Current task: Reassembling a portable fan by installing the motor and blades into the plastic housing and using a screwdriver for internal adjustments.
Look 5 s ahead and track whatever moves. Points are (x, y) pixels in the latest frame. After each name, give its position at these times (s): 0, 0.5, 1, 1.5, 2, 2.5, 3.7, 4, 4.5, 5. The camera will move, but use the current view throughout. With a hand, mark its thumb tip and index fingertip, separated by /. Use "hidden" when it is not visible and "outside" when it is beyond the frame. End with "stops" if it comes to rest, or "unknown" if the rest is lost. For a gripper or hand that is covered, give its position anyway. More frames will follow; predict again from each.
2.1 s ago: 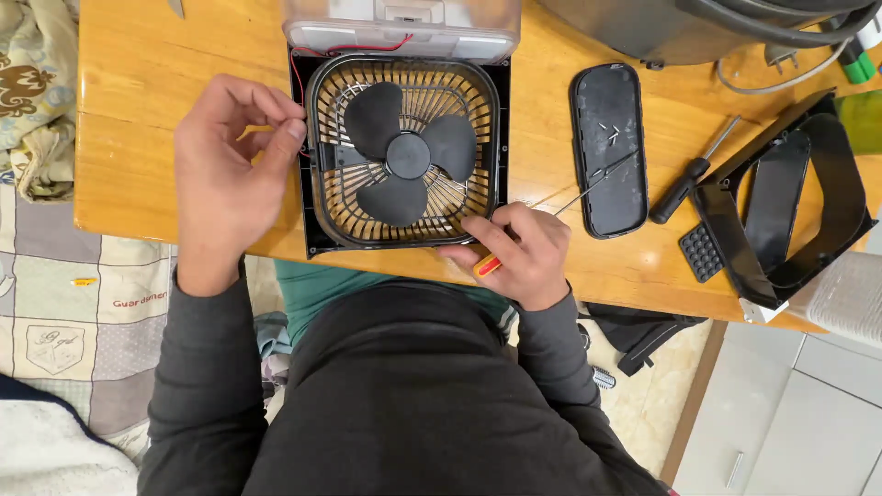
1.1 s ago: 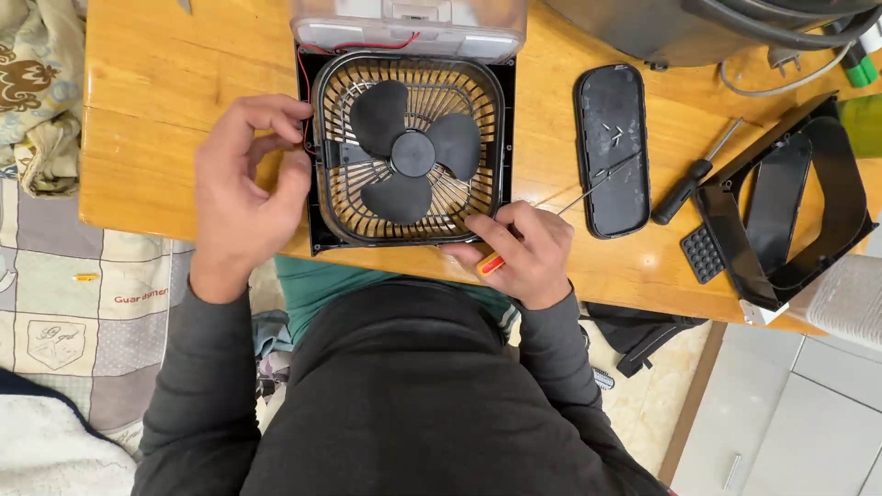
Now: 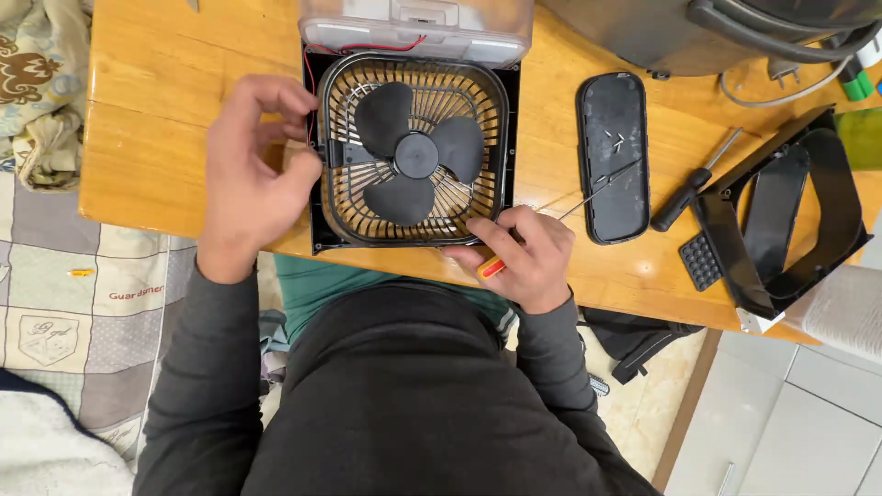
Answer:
yellow and red handled screwdriver: (555, 222) (714, 265) (520, 154) (439, 143) (438, 152) (423, 163) (436, 159) (427, 158) stops
left hand: (297, 150)/(304, 114) (306, 153)/(306, 121) (302, 155)/(300, 96) (303, 157)/(311, 125) (303, 156)/(315, 133) (299, 159)/(313, 138) (303, 159)/(314, 129) (304, 159)/(315, 132) (302, 159)/(310, 127) (305, 154)/(306, 121)
right hand: (442, 252)/(475, 227) (650, 463)/(656, 365) (730, 294)/(542, 161) (542, 222)/(454, 158) (544, 237)/(449, 164) (503, 242)/(433, 176) (525, 242)/(443, 169) (510, 238)/(438, 170) (490, 230)/(434, 177) (483, 212)/(434, 175)

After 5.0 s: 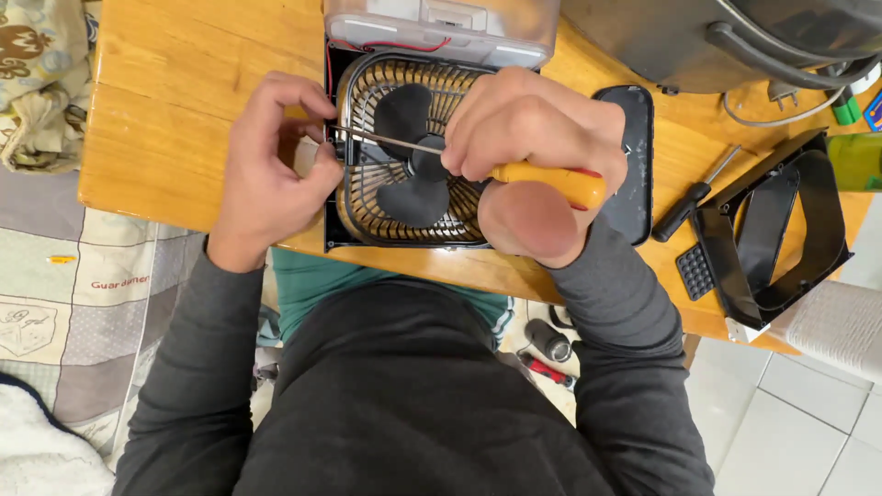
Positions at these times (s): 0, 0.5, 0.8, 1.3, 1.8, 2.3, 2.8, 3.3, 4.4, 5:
yellow and red handled screwdriver: (471, 158) (467, 158) (467, 151) (499, 168) (563, 142) (474, 98) (486, 92) (498, 89) (478, 98) (472, 101)
thin red wire: (329, 69) (331, 65) (333, 65) (330, 68) (330, 70) (328, 68) (328, 63) (331, 49) stops
left hand: (322, 146)/(326, 113) (321, 151)/(320, 108) (321, 151)/(317, 106) (296, 149)/(310, 103) (317, 125)/(327, 96) (329, 110)/(329, 57) (337, 81)/(325, 41) (319, 64)/(323, 40) (323, 70)/(321, 43) (326, 67)/(320, 46)
right hand: (547, 217)/(471, 176) (541, 213)/(469, 180) (516, 184)/(470, 178) (594, 203)/(498, 187) (704, 240)/(559, 159) (536, 153)/(480, 120) (574, 137)/(503, 111) (572, 137)/(505, 111) (535, 161)/(482, 134) (502, 153)/(474, 134)

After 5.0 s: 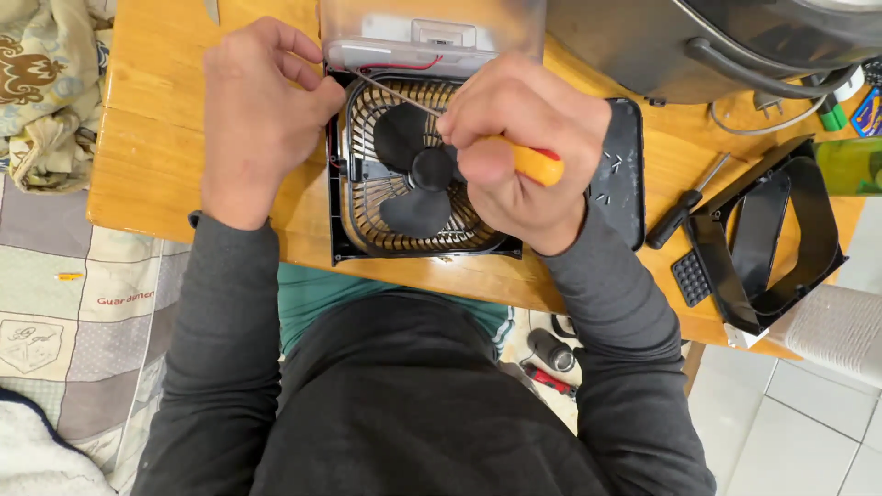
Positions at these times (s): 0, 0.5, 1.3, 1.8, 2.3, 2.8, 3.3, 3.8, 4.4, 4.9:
yellow and red handled screwdriver: (456, 121) (475, 115) (548, 126) (560, 138) (563, 142) (585, 156) (675, 131) (686, 90) (495, 108) (471, 101)
thin red wire: (332, 73) (337, 72) (348, 77) (349, 76) (351, 73) (349, 78) (341, 89) (341, 89) (332, 85) (332, 88)
left hand: (324, 88)/(318, 69) (327, 68)/(322, 67) (326, 76)/(324, 78) (309, 80)/(321, 78) (309, 87)/(321, 77) (306, 89)/(320, 93) unknown
right hand: (482, 170)/(461, 151) (527, 159)/(475, 138) (642, 168)/(531, 148) (642, 186)/(533, 156) (657, 204)/(538, 164) (719, 254)/(563, 168) outside/(679, 142) outside/(708, 112) (550, 155)/(500, 128) (509, 147)/(478, 119)

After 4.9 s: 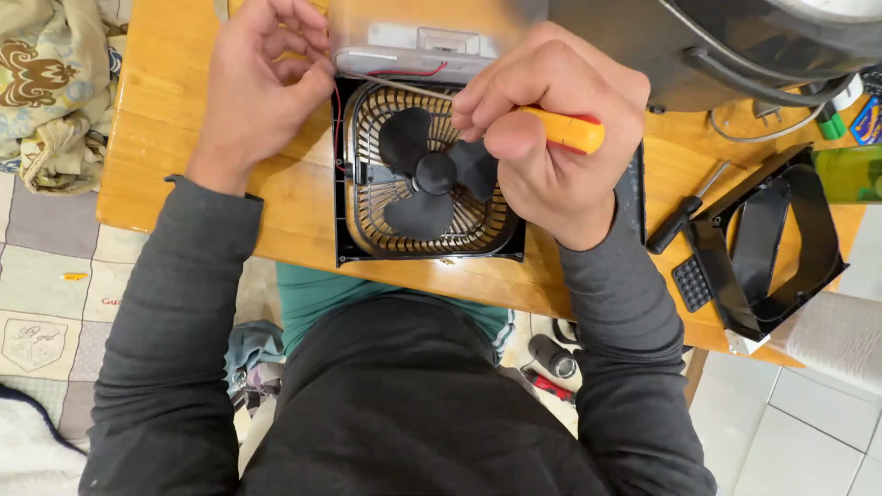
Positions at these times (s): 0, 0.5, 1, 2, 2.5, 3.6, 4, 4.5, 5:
yellow and red handled screwdriver: (473, 105) (472, 106) (472, 101) (495, 102) (561, 103) (520, 107) (514, 109) (845, 330) (798, 407)
left hand: (329, 62)/(320, 29) (317, 83)/(322, 35) (330, 90)/(322, 34) (331, 89)/(322, 35) (319, 86)/(318, 33) (321, 92)/(329, 37) (317, 62)/(323, 36) (316, 54)/(322, 23) (316, 71)/(307, 40)
right hand: (508, 148)/(480, 123) (505, 144)/(478, 123) (507, 141)/(478, 118) (555, 140)/(500, 124) (681, 142)/(574, 109) (592, 143)/(521, 120) (584, 149)/(517, 127) (875, 360)/(752, 311) outside/(789, 437)

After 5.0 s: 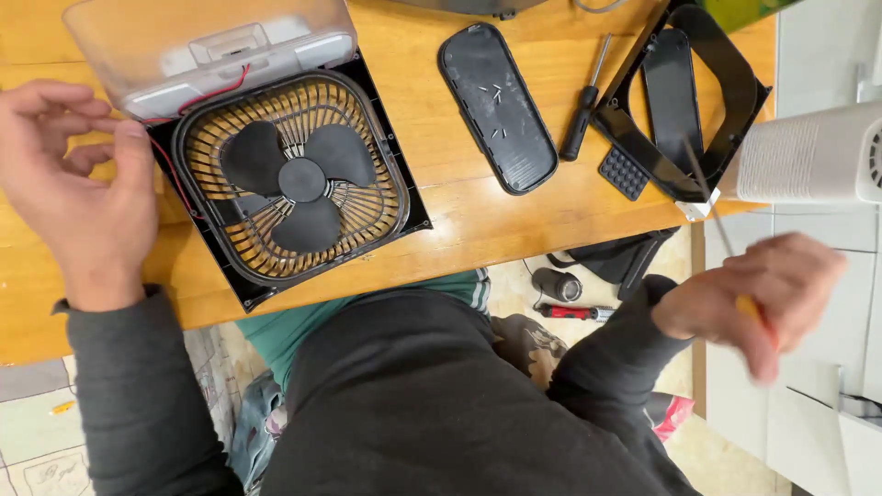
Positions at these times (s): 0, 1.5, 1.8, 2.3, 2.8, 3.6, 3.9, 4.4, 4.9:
yellow and red handled screwdriver: (730, 255) (437, 134) stops
black base plate with rubber feet: (673, 99) (673, 99) (673, 99) (673, 99) (673, 99) (678, 86) (716, 70) (697, 173) (406, 230)
left hand: (122, 126)/(84, 99) (308, 268)/(265, 259) (299, 269)/(270, 256) (302, 267)/(273, 255) (306, 275)/(265, 267) (322, 273)/(281, 262) (319, 271)/(282, 260) (315, 297)/(276, 275) (292, 326)/(243, 285)
right hand: (762, 378)/(737, 285) (506, 126)/(505, 94) (504, 126)/(497, 111) (502, 133)/(490, 120) (666, 182)/(681, 177) (652, 95)/(705, 45) (696, 84)/(767, 6) (775, 180)/(789, 134) (447, 268)/(505, 181)

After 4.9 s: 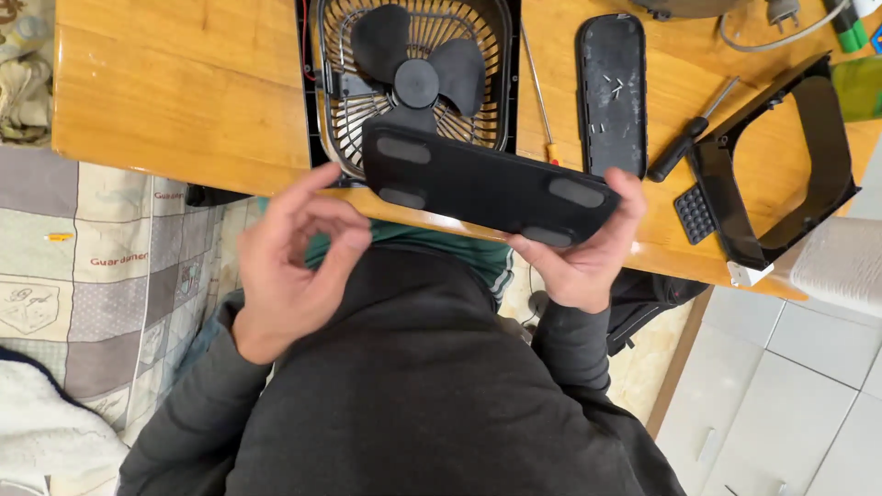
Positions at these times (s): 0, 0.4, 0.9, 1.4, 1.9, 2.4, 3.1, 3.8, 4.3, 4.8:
black base plate with rubber feet: (489, 186) (442, 197) (414, 190) stops
left hand: (361, 228)/(335, 169) (322, 199)/(312, 194) (297, 184)/(305, 181) (303, 185)/(317, 183) (299, 182)/(312, 182) (301, 179)/(312, 178) (309, 183)/(308, 178) (286, 178)/(321, 192) (301, 184)/(322, 183) (305, 182)/(327, 179)
right hand: (511, 238)/(609, 173) (488, 221)/(575, 183) (497, 200)/(539, 166) (519, 184)/(518, 161) (525, 179)/(529, 176) (524, 178)/(523, 180) (524, 183)/(510, 182) (523, 181)/(514, 185) (512, 180)/(505, 183) (512, 183)/(506, 182)

